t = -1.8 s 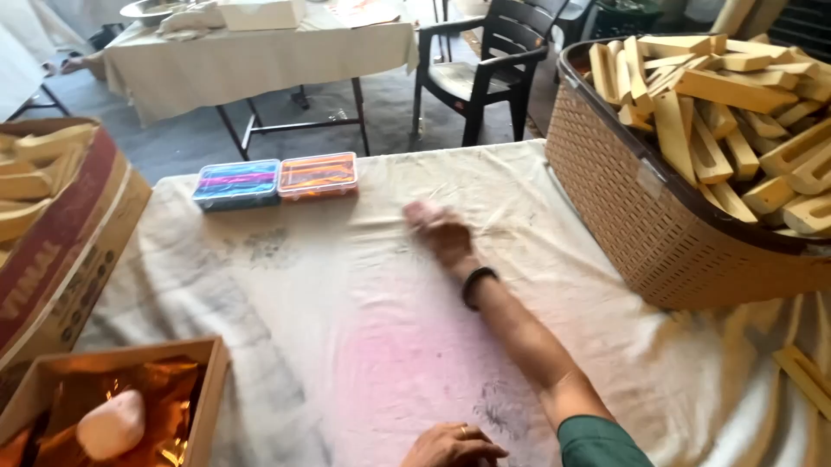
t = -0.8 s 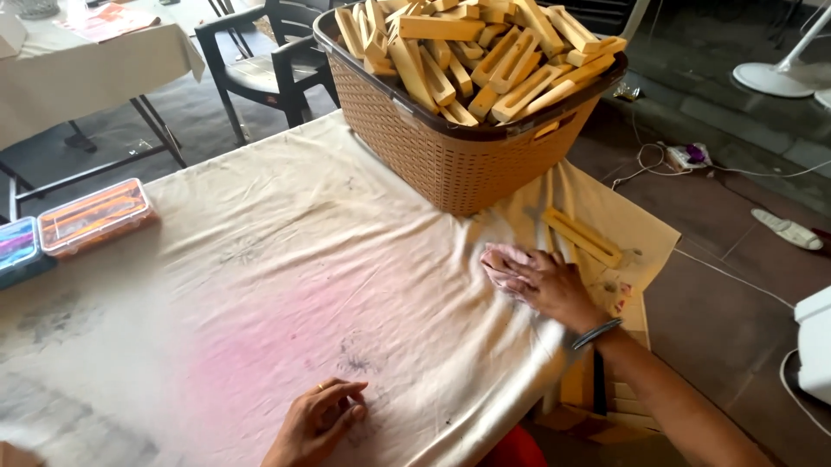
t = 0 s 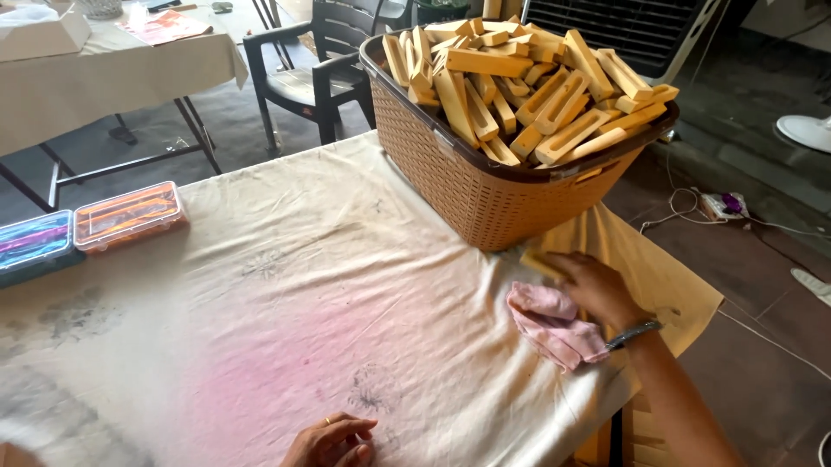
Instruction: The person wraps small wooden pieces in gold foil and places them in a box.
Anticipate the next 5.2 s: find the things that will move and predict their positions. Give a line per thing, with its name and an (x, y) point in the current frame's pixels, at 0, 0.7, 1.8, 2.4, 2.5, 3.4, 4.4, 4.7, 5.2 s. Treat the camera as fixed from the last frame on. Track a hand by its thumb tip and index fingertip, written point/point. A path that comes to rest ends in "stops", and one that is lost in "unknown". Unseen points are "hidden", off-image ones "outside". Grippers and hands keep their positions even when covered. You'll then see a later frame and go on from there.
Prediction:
slotted wooden piece: (551, 269) (552, 291) (552, 291) (552, 291) (552, 291) (552, 291) (552, 291) (560, 275) (335, 330)
slotted wooden piece: hidden hidden hidden hidden hidden (461, 101) (311, 369) (306, 369) (278, 387)
slotted wooden piece: (571, 135) (571, 147) (554, 124) (576, 145) (575, 147) (575, 147) (575, 147) hidden hidden
left hand: (363, 444)/(372, 428) (367, 447)/(376, 429) (361, 450)/(374, 431) (365, 449)/(376, 432) (365, 446)/(376, 430) (361, 449)/(375, 432) (296, 350)/(317, 343) (288, 356)/(311, 345) (257, 377)/(282, 360)
right hand: (563, 274)/(553, 246) (579, 162)/(562, 142) (564, 117)/(567, 104) (617, 117)/(610, 106) (562, 105)/(559, 100) (461, 125)/(479, 110) (354, 391)/(347, 379) (566, 287)/(570, 287) (387, 305)/(370, 283)

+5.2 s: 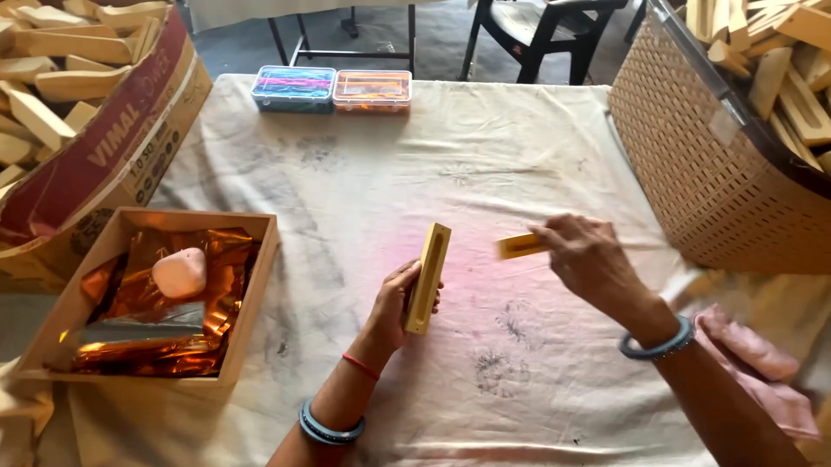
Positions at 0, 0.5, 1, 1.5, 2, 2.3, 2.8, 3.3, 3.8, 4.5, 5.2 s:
pink wiping cloth: (756, 367) (719, 347) (434, 263) (422, 303) (410, 321) (414, 313) (389, 305) (411, 293) (397, 304) (407, 316) (430, 245)
slotted wooden piece: (526, 244) (480, 252) stops
slotted wooden piece: (427, 278) (426, 276) (423, 283) (431, 279) (424, 271) (424, 274) (433, 278) (423, 273) (414, 265) (395, 256) (434, 312)
left hand: (416, 261)/(436, 258) (413, 260)/(435, 259) (411, 262)/(429, 252) (417, 266)/(434, 253) (409, 260)/(429, 251) (409, 263)/(421, 245) (385, 261)/(431, 246) (396, 263)/(434, 260) (399, 260)/(414, 272) (400, 259)/(401, 241) (436, 278)/(450, 282)
right hand: (550, 251)/(543, 224) (716, 354)/(724, 333) (438, 247)/(437, 228) (441, 266)/(438, 249) (424, 297)/(420, 291) (429, 291)/(422, 282) (418, 297)/(412, 285) (440, 278)/(439, 260) (421, 304)/(411, 296) (416, 318)/(398, 300) (442, 253)/(437, 243)

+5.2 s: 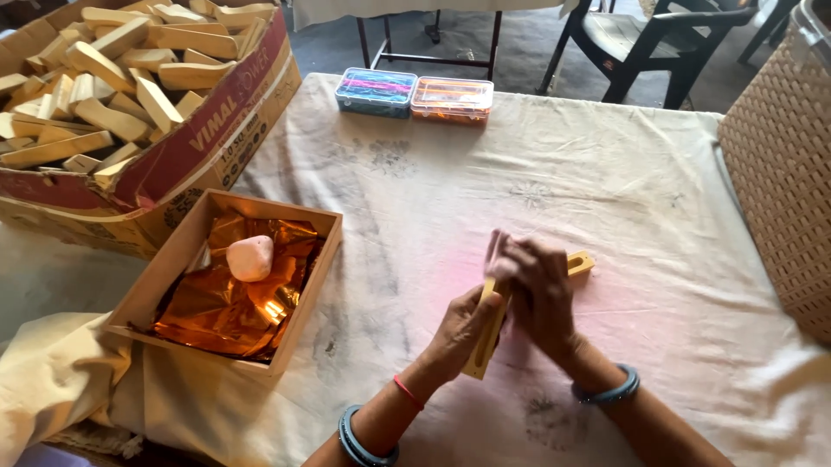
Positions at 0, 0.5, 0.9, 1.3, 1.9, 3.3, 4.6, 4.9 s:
pink wiping cloth: (500, 262) (563, 283) (511, 276) (524, 264) (511, 278) (501, 308) (482, 302) (492, 318)
slotted wooden piece: (576, 265) (576, 265) (489, 292) (490, 278) (492, 276) (482, 275) (451, 257) (456, 296)
slotted wooden piece: (487, 330) (430, 264) (422, 284) stops
left hand: (495, 296)/(509, 302) (460, 275)/(437, 232) (490, 310)/(470, 257) (488, 306)/(475, 271) (494, 312)/(474, 273) (456, 278)/(473, 298) (459, 275)/(470, 261) (442, 270)/(465, 267)
right hand: (505, 272)/(502, 261) (559, 282)/(525, 268) (518, 291)/(499, 271) (531, 269)/(522, 260) (513, 280)/(505, 272) (488, 287)/(484, 258) (478, 316)/(479, 284) (492, 305)/(489, 291)

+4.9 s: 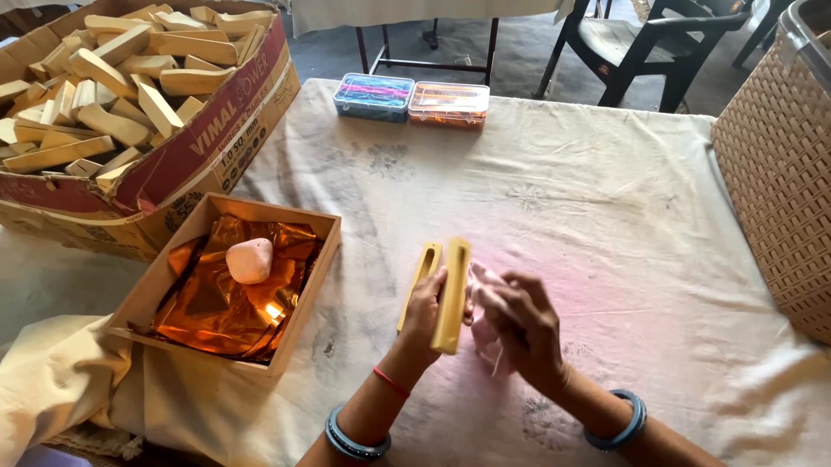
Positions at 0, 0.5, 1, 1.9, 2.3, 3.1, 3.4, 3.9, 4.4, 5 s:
pink wiping cloth: (488, 318) (466, 316) (459, 320) (531, 297) (600, 264) (509, 299) (461, 292) (529, 252) (467, 287) (486, 272)
slotted wooden piece: (452, 294) (460, 296) (451, 287) (501, 304) (559, 264) stops
slotted wooden piece: (421, 279) (421, 279) (421, 279) (421, 279) (432, 269) (492, 313) (464, 262) (493, 302) (463, 289) (460, 295)
left hand: (438, 270)/(461, 268) (451, 274)/(469, 295) (437, 264)/(461, 274) (495, 307)/(478, 292) (430, 287)/(412, 287) (477, 296)/(493, 325) (424, 277)/(475, 278) (480, 298)/(495, 340) (449, 279)/(476, 296) (449, 277)/(469, 297)
right hand: (489, 305)/(485, 291) (465, 323)/(461, 336) (459, 330)/(452, 331) (535, 254)/(518, 257) (610, 220)/(613, 232) (512, 266)/(517, 246) (459, 331)/(464, 283) (536, 255)/(527, 239) (477, 304)/(472, 280) (487, 290)/(486, 273)

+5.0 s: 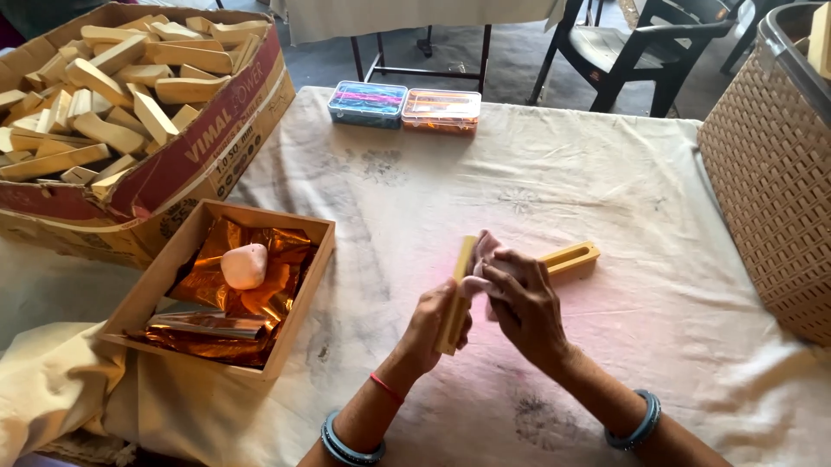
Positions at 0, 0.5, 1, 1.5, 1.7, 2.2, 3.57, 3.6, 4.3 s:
pink wiping cloth: (483, 272) (479, 278) (454, 328) (439, 333) (472, 298) (470, 291) (453, 353) (454, 354) (547, 270)
slotted wooden piece: (456, 294) (452, 296) (450, 282) (451, 277) (472, 282) (456, 299) (426, 275) (424, 275) (495, 284)
left hand: (447, 278)/(467, 298) (444, 280)/(465, 300) (440, 273)/(454, 295) (412, 265)/(461, 267) (450, 282)/(483, 289) (442, 289)/(466, 297) (415, 272)/(433, 278) (410, 271)/(429, 278) (459, 286)/(482, 284)
right hand: (484, 291)/(483, 273) (474, 299)/(465, 299) (457, 344)/(445, 316) (445, 365)/(433, 344) (467, 311)/(467, 309) (469, 305)/(468, 280) (445, 346)/(447, 326) (442, 349)/(443, 327) (549, 260)/(541, 250)

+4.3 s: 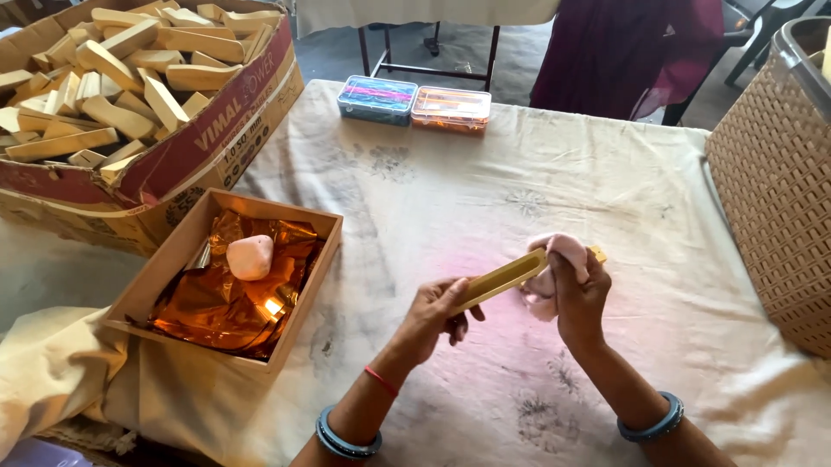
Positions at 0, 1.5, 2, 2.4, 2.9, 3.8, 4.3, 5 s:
pink wiping cloth: (551, 269) (500, 286) (564, 262) (605, 256) (539, 272) (532, 246) (586, 250) (588, 259)
slotted wooden piece: (595, 256) (595, 256) (595, 256) (595, 256) (638, 253) (621, 263) (597, 259) (607, 264)
slotted wooden piece: (499, 280) (485, 261) (459, 261) (449, 270) stops
left hand: (463, 280)/(485, 280) (458, 276)/(481, 275) (442, 272)/(443, 259) (536, 306)/(517, 259) (521, 288)/(513, 277) (512, 252)/(514, 285) (529, 280)/(525, 256) (539, 282)/(530, 264)
right hand: (553, 258)/(546, 249) (492, 284)/(490, 271) (560, 238)/(551, 242) (605, 249)/(594, 247) (530, 286)/(530, 276) (521, 275)/(516, 255) (578, 270)/(578, 244) (580, 254)/(580, 242)

